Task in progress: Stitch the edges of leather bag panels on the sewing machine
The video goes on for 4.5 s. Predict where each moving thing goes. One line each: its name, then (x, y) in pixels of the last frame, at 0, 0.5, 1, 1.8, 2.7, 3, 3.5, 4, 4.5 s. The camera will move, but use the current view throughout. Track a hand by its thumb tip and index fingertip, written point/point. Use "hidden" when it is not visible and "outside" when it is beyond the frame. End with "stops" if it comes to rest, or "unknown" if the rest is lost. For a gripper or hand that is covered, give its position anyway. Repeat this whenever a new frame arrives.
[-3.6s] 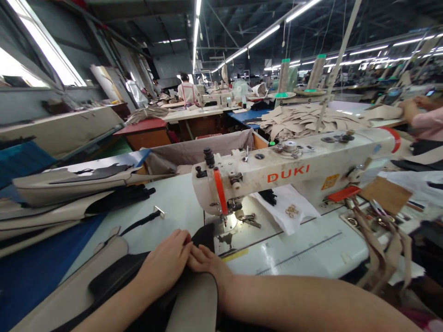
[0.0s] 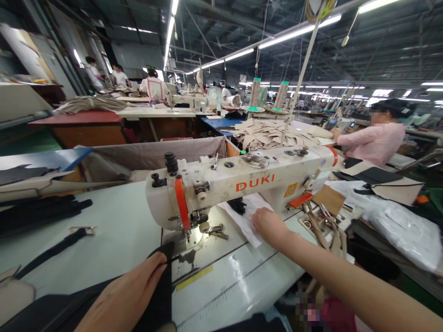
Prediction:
black and beige leather bag panel: (93, 309) (90, 312) (95, 306) outside outside outside outside stops
small black leather strip: (174, 258) (173, 259) (174, 259) (175, 261) (174, 264) (174, 265) (175, 264) (175, 268) (170, 271)
small gold metal ring: hidden hidden (251, 222) (181, 262) (179, 264) (177, 266) (178, 266) (177, 268) (172, 269)
left hand: (160, 271)/(163, 264) (161, 268)/(165, 266) (160, 269)/(165, 266) (163, 268)/(165, 276) (164, 270)/(175, 267) (162, 270)/(174, 271) (164, 269)/(171, 276) (166, 273)/(174, 278) (167, 273)/(168, 277)
right hand: (256, 221)/(255, 225) (257, 219)/(253, 221) (254, 226)/(252, 223) (182, 262)/(186, 260) (182, 267)/(185, 268) (182, 268)/(187, 264) (181, 269)/(184, 263) (178, 268)/(182, 264) (175, 273)/(173, 270)

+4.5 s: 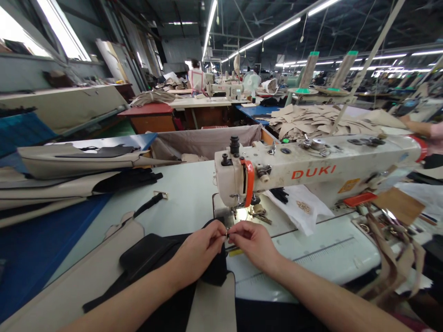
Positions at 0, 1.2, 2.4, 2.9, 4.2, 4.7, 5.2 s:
black and beige leather bag panel: (165, 269) (167, 268) (167, 268) (167, 268) hidden (179, 260) (179, 272)
small black leather strip: (226, 235) (225, 235) (226, 233) (226, 234) hidden (219, 241) (223, 231)
small gold metal ring: (228, 234) (225, 232) hidden hidden hidden (214, 240) (219, 229)
right hand: (231, 238)/(229, 236) (223, 245)/(230, 236) (229, 238)/(232, 234) (230, 237)/(226, 237) (215, 259)/(219, 256) (222, 240)/(222, 239) (223, 226)/(224, 229)

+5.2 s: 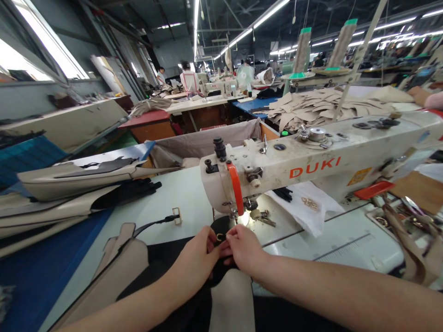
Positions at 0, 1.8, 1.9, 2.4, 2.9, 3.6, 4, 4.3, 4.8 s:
black and beige leather bag panel: (180, 288) (182, 309) (183, 308) (189, 303) (190, 296) (188, 291) (187, 292) (188, 292) (190, 289)
left hand: (219, 247)/(218, 246) (221, 238)/(223, 245) (220, 237)/(224, 244) (222, 236)/(225, 244) (221, 237)/(225, 243) (221, 235)/(226, 241) (222, 234)/(225, 241) (222, 233)/(226, 240) (224, 227)/(227, 234)
right hand: (223, 233)/(225, 236) (230, 238)/(227, 241) (239, 251)/(235, 253) (243, 296)/(242, 291) (236, 282)/(243, 277) (230, 280)/(230, 271) stops

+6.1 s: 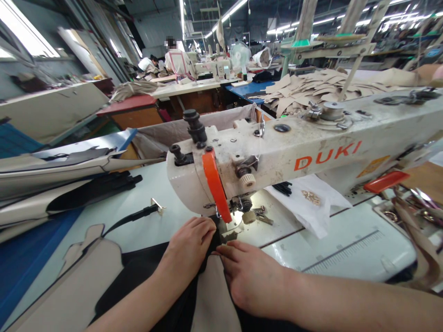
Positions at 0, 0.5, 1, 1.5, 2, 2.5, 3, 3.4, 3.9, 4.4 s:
black and beige leather bag panel: (172, 301) (174, 293) (173, 297) (174, 297) (174, 297) (189, 292) (195, 283) (195, 279) (196, 282) (197, 299)
small black leather strip: (217, 236) (216, 232) (214, 233) (215, 233) (215, 233) (226, 230) hidden hidden hidden hidden
left hand: (213, 228)/(216, 235) (211, 230)/(215, 237) (209, 234)/(216, 240) (206, 240)/(217, 240) (207, 239)/(218, 239) (222, 235)/(228, 241) (223, 224)/(232, 228) (219, 225)/(231, 224) (221, 223)/(232, 222) (223, 230)/(229, 224)
right hand: (219, 286)/(221, 275) (219, 258)/(214, 242) (220, 256)/(213, 239) (220, 257)/(212, 240) (218, 254)/(213, 241) (231, 250)/(227, 243) (234, 238)/(232, 237) (234, 238)/(231, 237) (233, 239)/(229, 235) (237, 248)/(231, 244)

